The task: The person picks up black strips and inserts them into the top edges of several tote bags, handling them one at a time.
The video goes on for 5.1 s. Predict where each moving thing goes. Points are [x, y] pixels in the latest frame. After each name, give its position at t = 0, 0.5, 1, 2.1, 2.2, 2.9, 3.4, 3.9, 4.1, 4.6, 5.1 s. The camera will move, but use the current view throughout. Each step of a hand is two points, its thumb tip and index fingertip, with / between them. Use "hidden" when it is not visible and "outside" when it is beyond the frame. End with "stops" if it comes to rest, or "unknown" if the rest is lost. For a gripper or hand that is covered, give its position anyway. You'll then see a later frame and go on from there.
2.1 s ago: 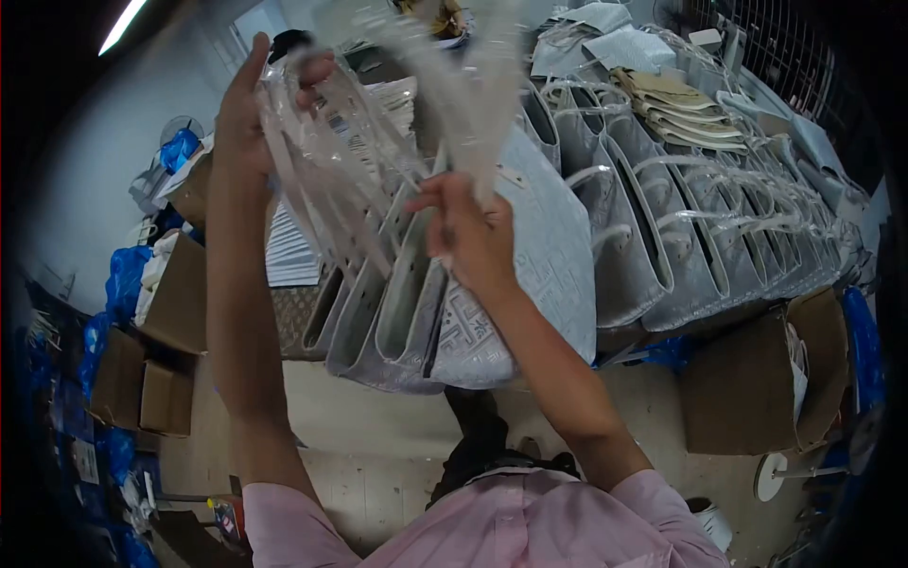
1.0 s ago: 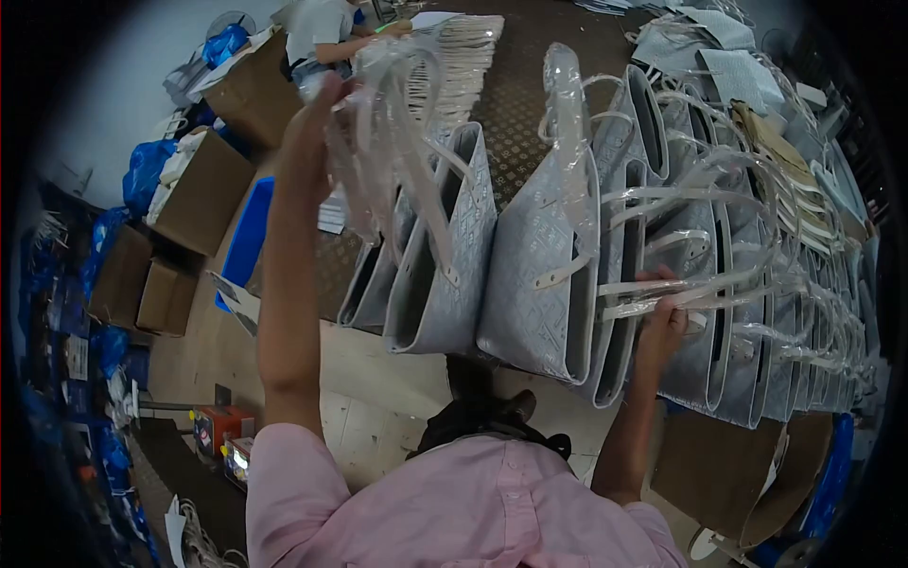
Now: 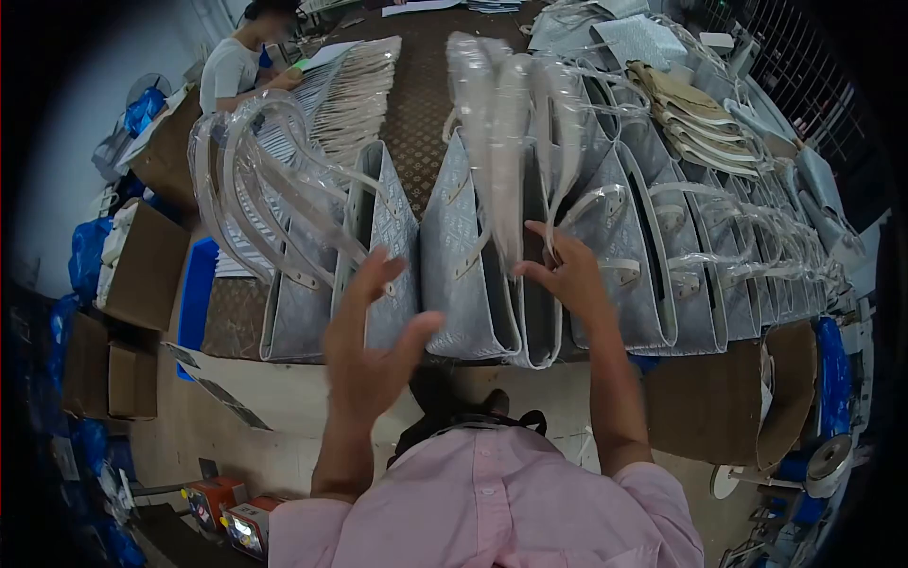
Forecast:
silver tote bag: [465, 263] [453, 258] [449, 252] stops
black strip: hidden hidden [252, 317] [317, 309] [479, 330] [699, 405] [626, 224] [550, 209] [543, 214] [544, 221] [555, 228]
black strip: hidden hidden [249, 318] [308, 306] [453, 327] outside [684, 192] [620, 164] [594, 182] [591, 214] [601, 215]
left hand: [416, 304]/[372, 254] [397, 233]/[405, 230] [396, 383]/[397, 352] [337, 424]/[329, 398] [450, 451]/[449, 424] [573, 447]/[573, 339] [606, 176]/[593, 164] [540, 140]/[542, 134] [531, 159]/[535, 150] [550, 168]/[552, 158] [560, 172]/[561, 161]
right hand: [524, 260]/[533, 233] [616, 274]/[585, 266] [592, 301]/[587, 296] [390, 436]/[390, 397] [445, 461]/[440, 426] [712, 432]/[710, 411] [654, 285]/[665, 283] [558, 271]/[564, 260] [538, 276]/[548, 263] [548, 280]/[550, 280] [564, 283]/[565, 283]

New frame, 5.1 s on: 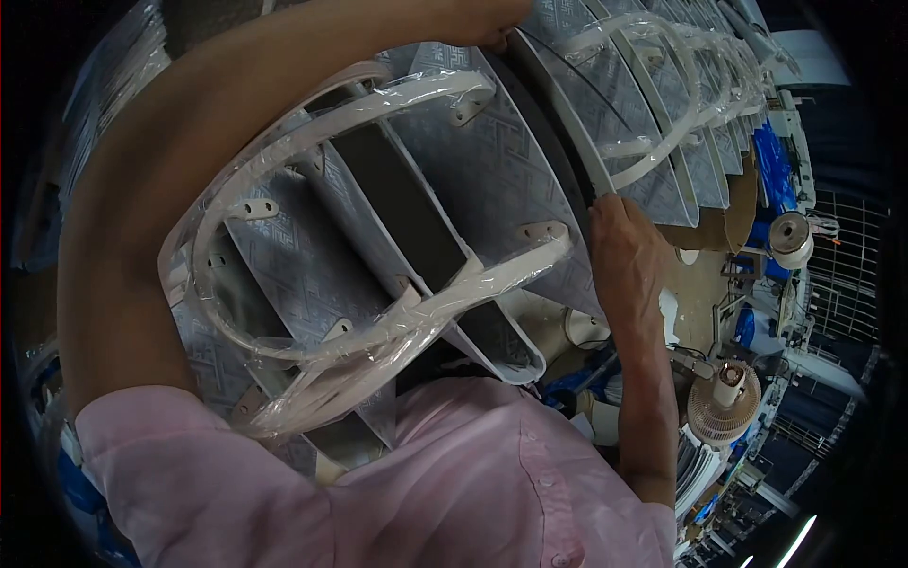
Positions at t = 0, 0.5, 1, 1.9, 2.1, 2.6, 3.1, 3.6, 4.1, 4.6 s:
silver tote bag: [518, 170] [520, 166] [526, 166] [669, 220] [656, 161] [582, 156] [526, 170] [506, 177] [504, 182] [499, 182]
black strip: [553, 128] [558, 119] [564, 119] [667, 166] hidden hidden hidden hidden hidden hidden
black strip: [585, 80] [595, 71] [599, 71] [711, 130] [646, 146] [586, 145] [541, 167] [528, 173] stops
left hand: [532, 34]/[524, 14] [532, 40]/[524, 20] [535, 34]/[528, 14] [668, 81]/[645, 48] [626, 87]/[609, 69] [537, 66]/[558, 68] [481, 86]/[498, 102] [469, 97]/[476, 109] stops
right hand: [603, 216]/[605, 216] [606, 209]/[609, 208] [611, 205]/[619, 206] [723, 225]/[747, 193] [661, 248]/[673, 218] [606, 258]/[614, 220] [593, 248]/[571, 228] [586, 255]/[570, 233] [591, 253]/[573, 238] [585, 255]/[568, 245]

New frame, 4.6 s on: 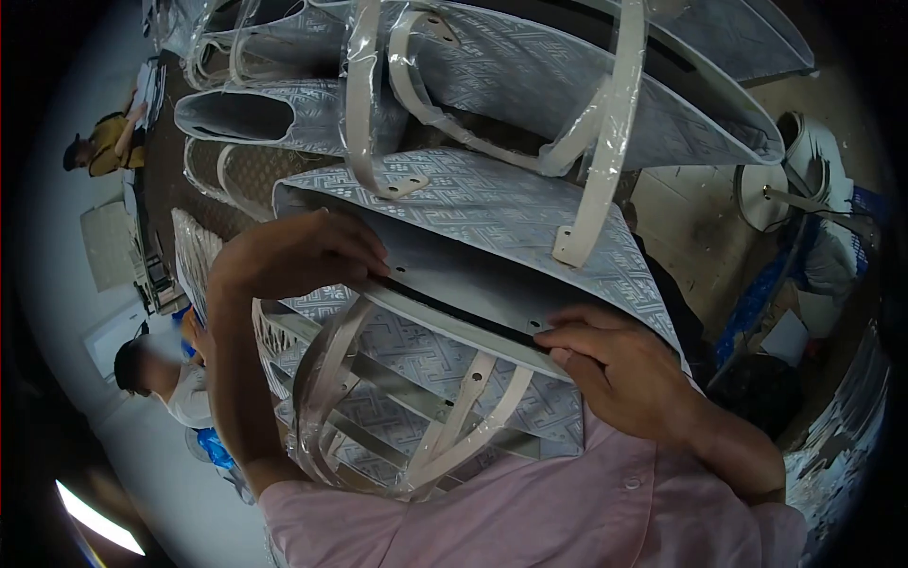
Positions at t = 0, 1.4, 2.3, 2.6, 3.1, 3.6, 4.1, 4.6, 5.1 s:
silver tote bag: [475, 277] [523, 217] [599, 354] [585, 354] [508, 227] [522, 210] [568, 224] stops
left hand: [360, 278]/[383, 274] [294, 263]/[270, 196] [643, 428]/[639, 413] [666, 415]/[647, 395] [691, 302]/[629, 286] [675, 212]/[560, 204] [688, 385]/[667, 383] [718, 410]/[718, 406] [658, 456]/[659, 450]
right hand: [563, 357]/[551, 339] [664, 446]/[661, 443] [770, 409]/[727, 404] [666, 244]/[577, 192] [372, 102]/[368, 91] [359, 107]/[351, 111] [307, 489]/[265, 456] [630, 437]/[624, 426] [633, 372]/[633, 365]

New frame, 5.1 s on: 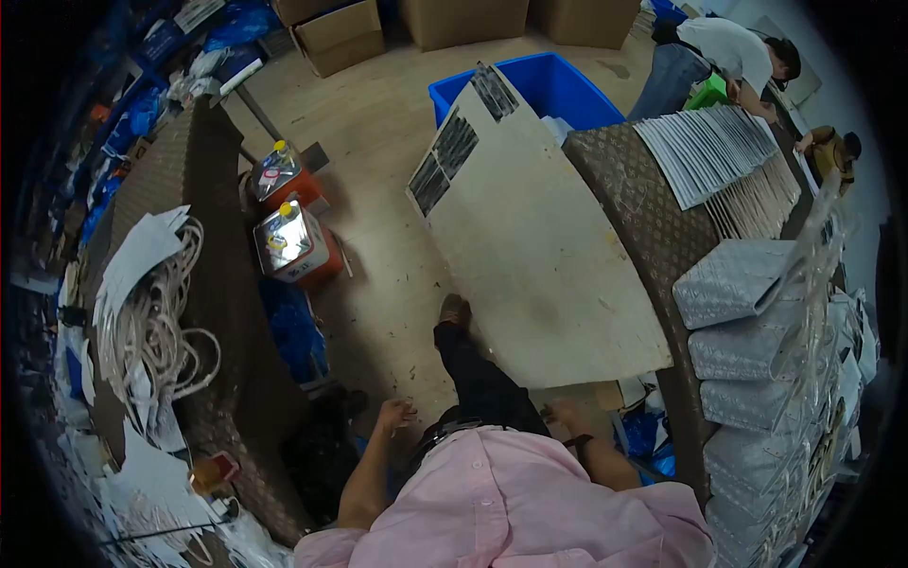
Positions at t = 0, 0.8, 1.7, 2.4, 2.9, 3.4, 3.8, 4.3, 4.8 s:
black strip: [488, 94] [488, 94] [476, 82] [410, 132] [473, 120] [625, 203] [636, 206] [640, 221] [637, 220]
black strip: [497, 91] [497, 91] [497, 91] [497, 91] [497, 91] [497, 91] [496, 90] [494, 86] [487, 74]
left hand: [409, 402]/[412, 403] [453, 73]/[454, 71] [446, 70]/[448, 70] [405, 93]/[412, 96] [472, 66]/[478, 77] [467, 57]/[465, 58] [478, 62]/[482, 63] [470, 65]/[470, 69] [465, 61]/[467, 62]
right hand: [546, 413]/[544, 412] [493, 317]/[496, 325] [509, 114]/[523, 107] [403, 131]/[407, 141] [450, 127]/[443, 135] [599, 172]/[606, 193] [609, 173]/[616, 190] [616, 192]/[629, 210] [505, 78]/[519, 74]

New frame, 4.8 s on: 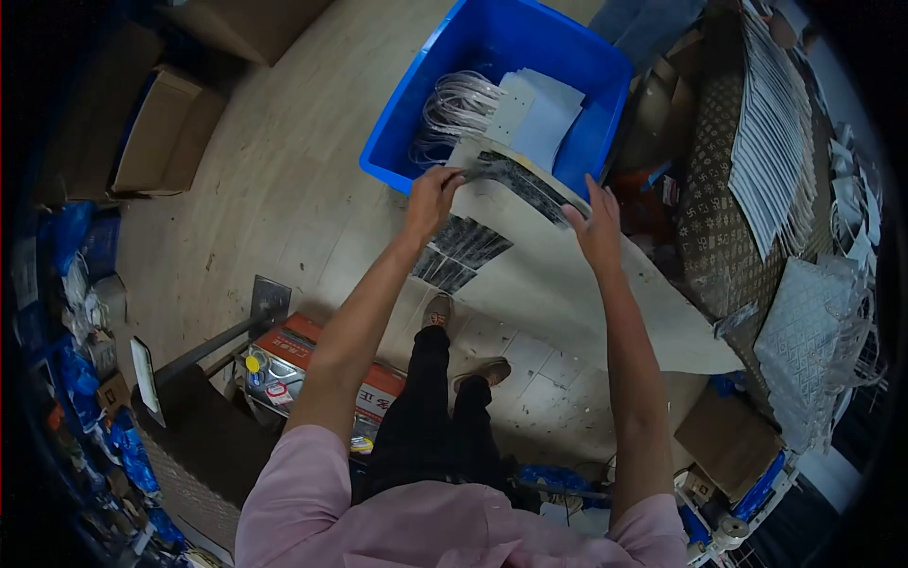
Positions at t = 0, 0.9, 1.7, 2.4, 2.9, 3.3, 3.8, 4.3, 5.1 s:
black strip: [518, 185] [587, 377] [718, 377] [739, 320] [739, 310] [739, 310] hidden hidden hidden
black strip: [528, 173] [528, 173] [528, 173] [528, 173] [528, 173] [542, 173] [530, 242] [546, 322] [575, 374]
left hand: [463, 178]/[462, 171] [520, 410]/[529, 396] [743, 355]/[743, 332] [734, 321]/[723, 306] [498, 194]/[494, 193] [493, 136]/[482, 136] [481, 259]/[488, 254] [494, 345]/[504, 342] [446, 360]/[448, 368]
right hand: [576, 208]/[594, 186] [560, 208]/[579, 177] [722, 417]/[715, 419] [747, 370]/[738, 359] [612, 415]/[602, 418] [565, 437]/[561, 441] [572, 296]/[590, 262] [537, 338]/[538, 323] [550, 390]/[560, 377]

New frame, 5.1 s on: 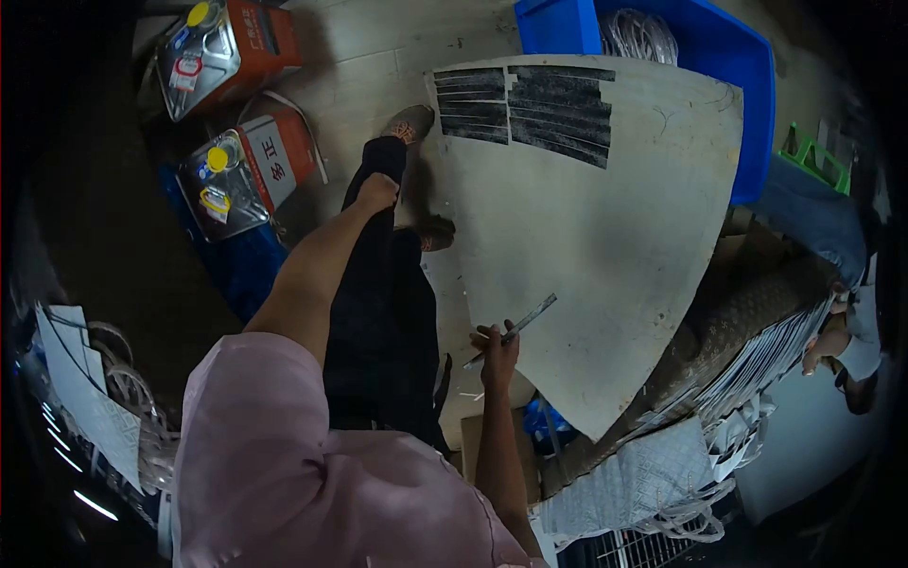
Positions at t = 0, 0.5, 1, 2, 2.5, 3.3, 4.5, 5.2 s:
black strip: [514, 328] [495, 306] [516, 274] [495, 342] [488, 354] [610, 253] [525, 467] [551, 518]
black strip: [562, 71] [562, 71] [562, 71] [587, 79] [587, 78] [553, 80] [532, 410] [545, 491]
left hand: [400, 188]/[393, 197] [479, 270]/[484, 269] [512, 234]/[513, 239] [612, 81]/[611, 68] [613, 85]/[609, 69] [578, 80]/[578, 73] [577, 451]/[571, 442] [584, 520]/[582, 518]
right hand: [497, 327]/[508, 320] [468, 335]/[501, 310] [484, 302]/[491, 288] [468, 352]/[471, 346] [465, 362]/[468, 355] [601, 264]/[614, 257] [503, 485]/[508, 474] [523, 542]/[536, 542]

